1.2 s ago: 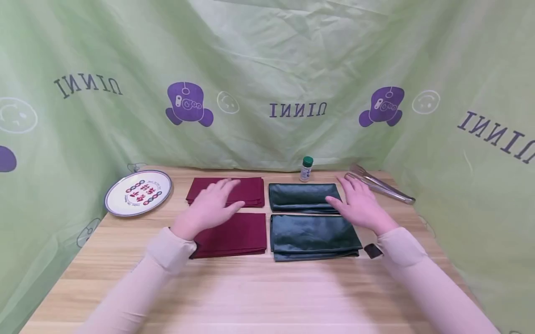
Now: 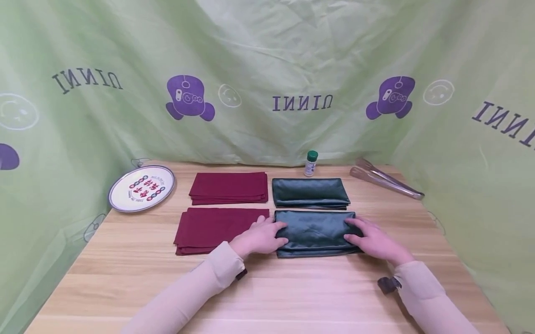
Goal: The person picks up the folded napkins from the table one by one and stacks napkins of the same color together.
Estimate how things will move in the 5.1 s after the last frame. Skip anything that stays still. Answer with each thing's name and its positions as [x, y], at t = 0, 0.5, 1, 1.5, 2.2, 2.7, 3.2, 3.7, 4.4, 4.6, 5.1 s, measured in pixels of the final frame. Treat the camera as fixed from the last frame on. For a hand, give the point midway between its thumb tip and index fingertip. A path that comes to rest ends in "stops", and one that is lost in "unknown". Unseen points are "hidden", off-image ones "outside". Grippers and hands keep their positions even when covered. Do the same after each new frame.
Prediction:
dark green satin folded napkin: [317, 233] [319, 232] [321, 232] [323, 222] [321, 211] [317, 188] [314, 187] stops
left hand: [288, 236] [292, 230] [290, 230] [293, 219] [289, 207] [287, 185] [286, 183] [280, 187] [253, 205] [230, 211] [185, 217]
right hand: [346, 228] [353, 220] [353, 220] [349, 201] [356, 199] [353, 178] [349, 177] [348, 183] [366, 193] [366, 189] [302, 208]

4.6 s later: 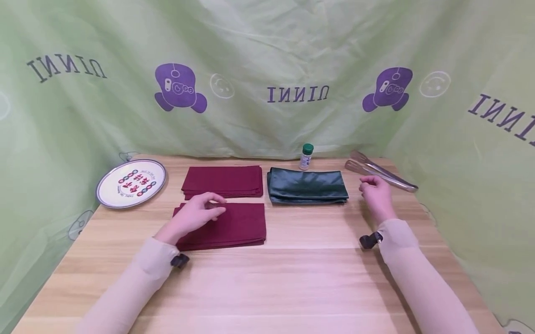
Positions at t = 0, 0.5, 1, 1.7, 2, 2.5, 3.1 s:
burgundy folded napkin: [218, 225] [218, 225] [218, 225] [218, 225] [218, 225] [219, 225] [220, 214]
left hand: [224, 207] [178, 214] [177, 226] [182, 222] [183, 219] [180, 220] [182, 207]
right hand: [362, 183] [298, 203] [263, 222] [254, 225] [253, 220] [257, 218] [259, 205]

